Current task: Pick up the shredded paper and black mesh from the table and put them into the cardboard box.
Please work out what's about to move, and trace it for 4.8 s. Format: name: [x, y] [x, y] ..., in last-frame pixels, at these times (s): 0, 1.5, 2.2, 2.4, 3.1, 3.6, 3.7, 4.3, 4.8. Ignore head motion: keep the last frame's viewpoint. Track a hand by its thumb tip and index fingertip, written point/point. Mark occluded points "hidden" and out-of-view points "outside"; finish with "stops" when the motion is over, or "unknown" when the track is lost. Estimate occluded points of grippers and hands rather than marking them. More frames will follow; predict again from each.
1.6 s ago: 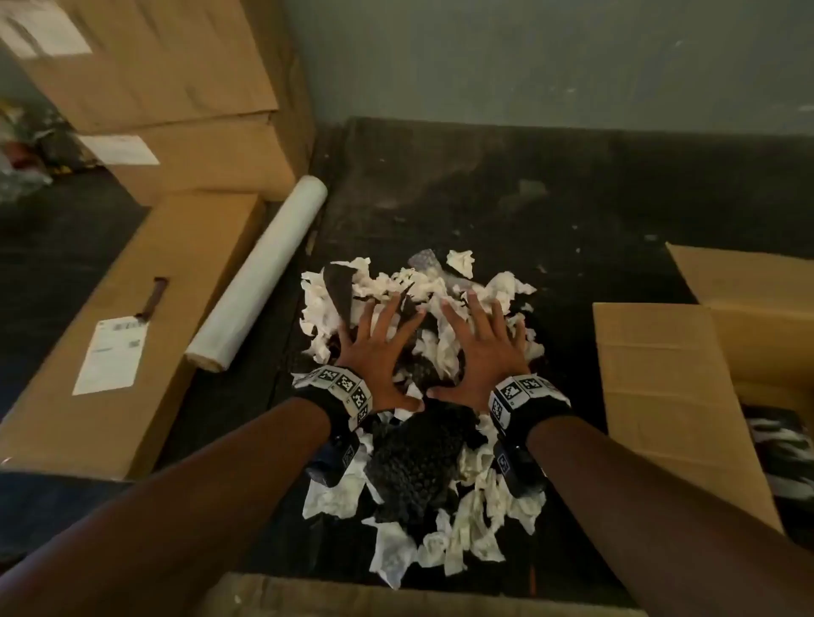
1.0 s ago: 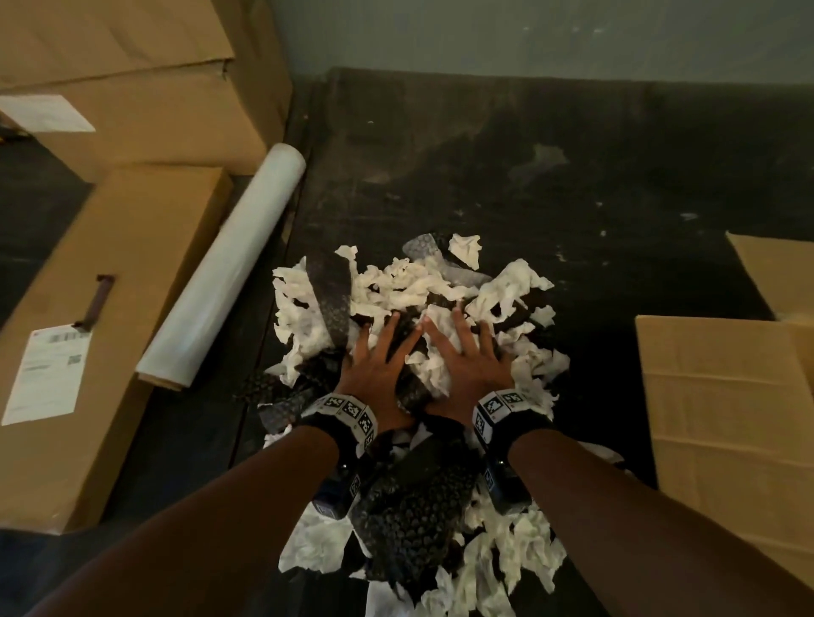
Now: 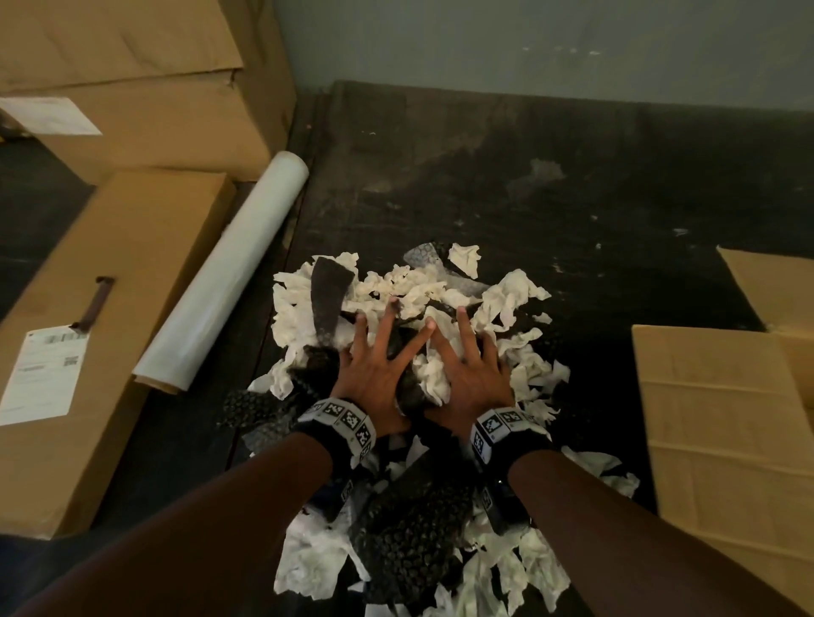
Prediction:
bunch of shredded paper and black mesh: [422, 371] [427, 370] [422, 331] [428, 301] outside outside outside outside [790, 467]
left hand: [434, 425]/[428, 322] [430, 409]/[419, 335] [424, 365]/[409, 291] [438, 340]/[420, 251] outside outside outside outside [766, 513]/[736, 419]
right hand: [412, 413]/[434, 320] [424, 392]/[436, 334] [427, 357]/[436, 287] [442, 333]/[450, 248] outside outside outside outside outside

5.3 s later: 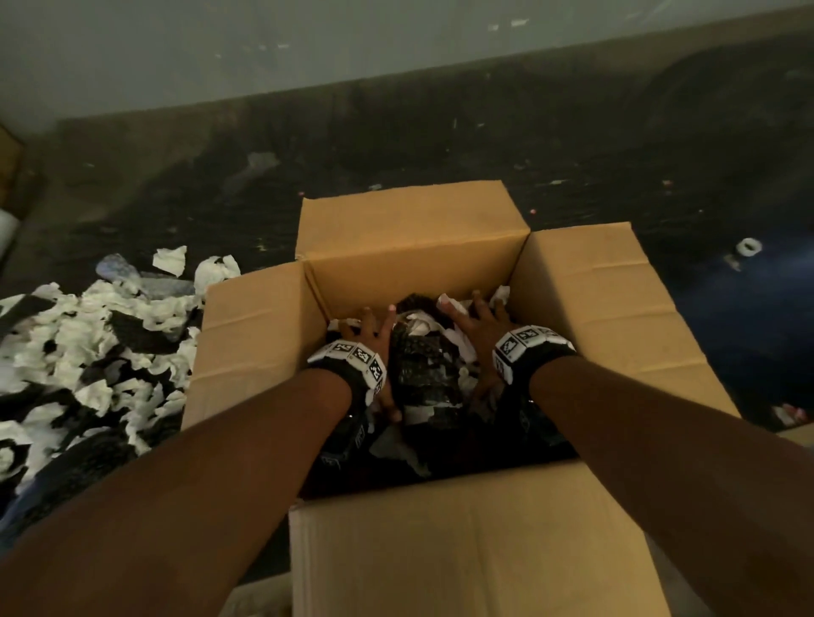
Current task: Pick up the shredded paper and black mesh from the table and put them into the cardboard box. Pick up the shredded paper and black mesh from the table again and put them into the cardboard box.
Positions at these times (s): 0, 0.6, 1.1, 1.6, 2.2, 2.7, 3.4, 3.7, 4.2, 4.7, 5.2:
bunch of black mesh with paper scraps: [49, 513] [49, 513] [49, 513] [49, 513] [49, 513] [49, 513] [59, 448] [39, 447] [41, 442] [59, 444] [11, 443]
left hand: [400, 418]/[395, 308] [386, 422]/[396, 332] [389, 405]/[392, 334] [386, 356]/[391, 243] outside outside/[1, 485] [80, 524]/[58, 423] [25, 543]/[8, 449] [70, 529]/[67, 415] [76, 518]/[70, 421] [56, 518]/[37, 405]
right hand: [473, 394]/[447, 303] [473, 389]/[447, 322] [469, 392]/[448, 321] [426, 321]/[417, 227] [3, 362]/outside [5, 598]/[66, 446] [69, 506]/[114, 408] [75, 543]/[97, 433] [74, 509]/[97, 387] [83, 496]/[123, 398] [35, 491]/[76, 371]

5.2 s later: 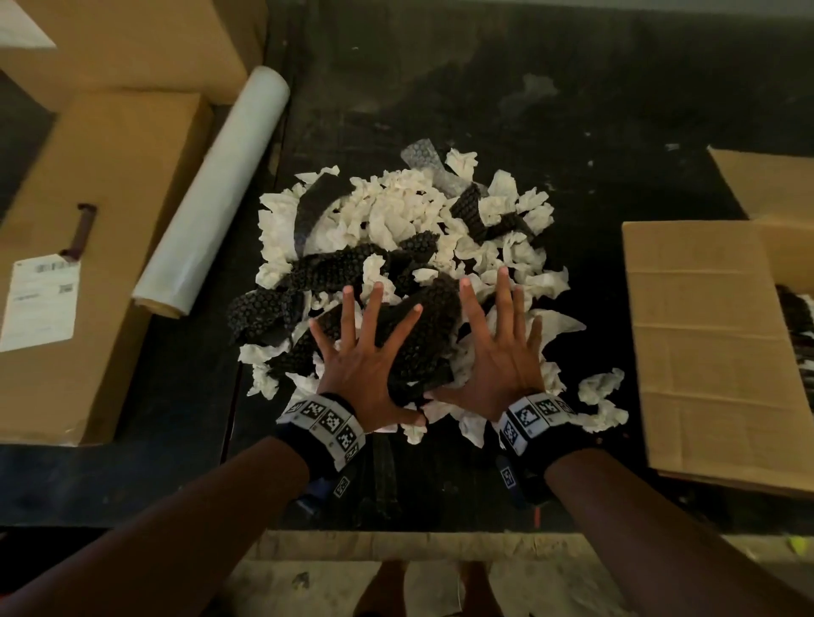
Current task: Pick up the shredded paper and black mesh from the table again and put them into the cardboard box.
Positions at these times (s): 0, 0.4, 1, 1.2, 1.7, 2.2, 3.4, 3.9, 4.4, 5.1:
bunch of black mesh with paper scraps: [422, 341] [415, 341] [417, 340] [417, 341] [421, 341] [420, 304] outside outside outside [792, 360]
left hand: [431, 424]/[414, 305] [418, 437]/[403, 327] [404, 388]/[405, 327] [405, 386]/[407, 326] [412, 378]/[413, 321] [395, 350]/[409, 283] outside outside outside [724, 415]/[748, 305]
right hand: [421, 393]/[470, 281] [418, 409]/[429, 303] [425, 367]/[429, 315] [426, 365]/[429, 315] [419, 356]/[430, 314] [419, 330]/[432, 269] outside outside outside outside/[806, 323]

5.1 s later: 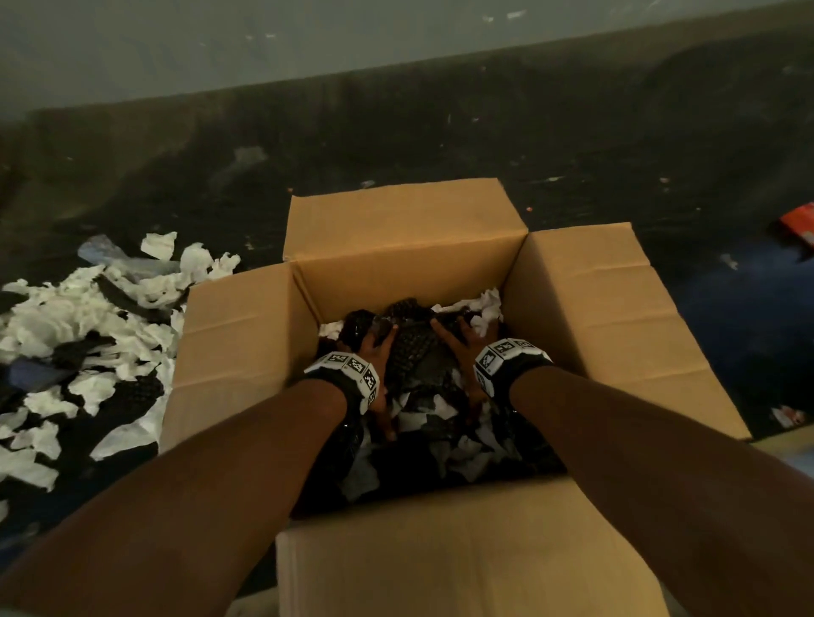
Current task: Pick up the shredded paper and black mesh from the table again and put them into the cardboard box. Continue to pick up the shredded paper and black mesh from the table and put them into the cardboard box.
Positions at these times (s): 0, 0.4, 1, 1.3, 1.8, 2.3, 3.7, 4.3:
bunch of black mesh with paper scraps: [420, 363] [418, 357] [422, 336] [421, 360] [416, 352] [425, 376] stops
left hand: [390, 428]/[394, 318] [377, 412]/[392, 315] [400, 366]/[392, 269] [394, 418]/[399, 310] [374, 398]/[384, 340] [380, 409]/[402, 295] [98, 408]/[77, 314] outside
right hand: [478, 403]/[437, 323] [464, 410]/[429, 314] [460, 377]/[443, 256] [454, 415]/[413, 311] [455, 399]/[435, 332] [474, 414]/[434, 293] [138, 367]/[144, 269] outside/[11, 485]

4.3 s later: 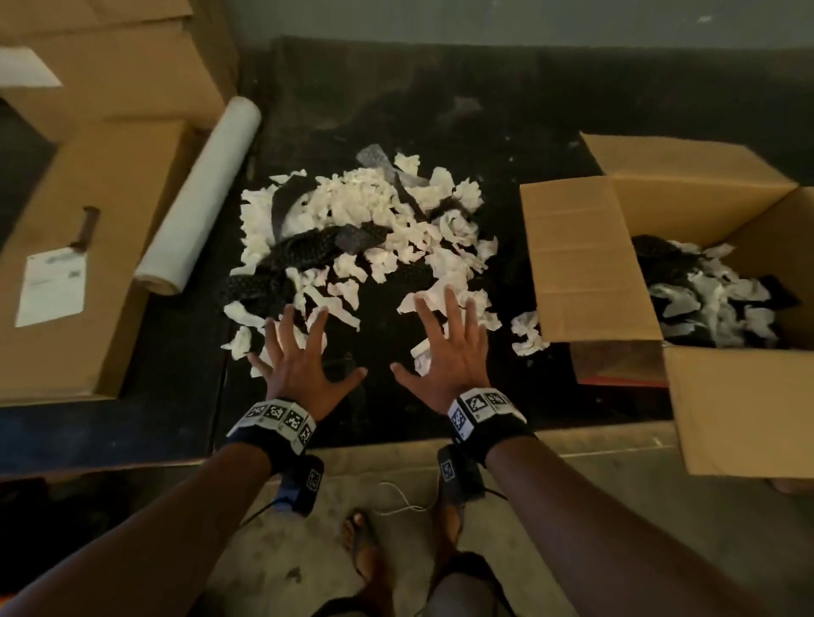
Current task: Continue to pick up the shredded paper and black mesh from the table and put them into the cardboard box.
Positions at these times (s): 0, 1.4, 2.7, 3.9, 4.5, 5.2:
bunch of white shredded paper with mesh: [369, 242] [367, 259] [382, 288] [336, 202] [342, 196] [349, 219]
left hand: [366, 372]/[324, 310] [371, 294]/[334, 254] [380, 367]/[388, 326] [353, 268]/[330, 191] [362, 269]/[347, 197] [365, 264]/[351, 220]
right hand: [393, 368]/[420, 297] [441, 265]/[476, 244] [403, 359]/[394, 324] [366, 259]/[377, 195] [366, 265]/[350, 190] [365, 265]/[357, 217]

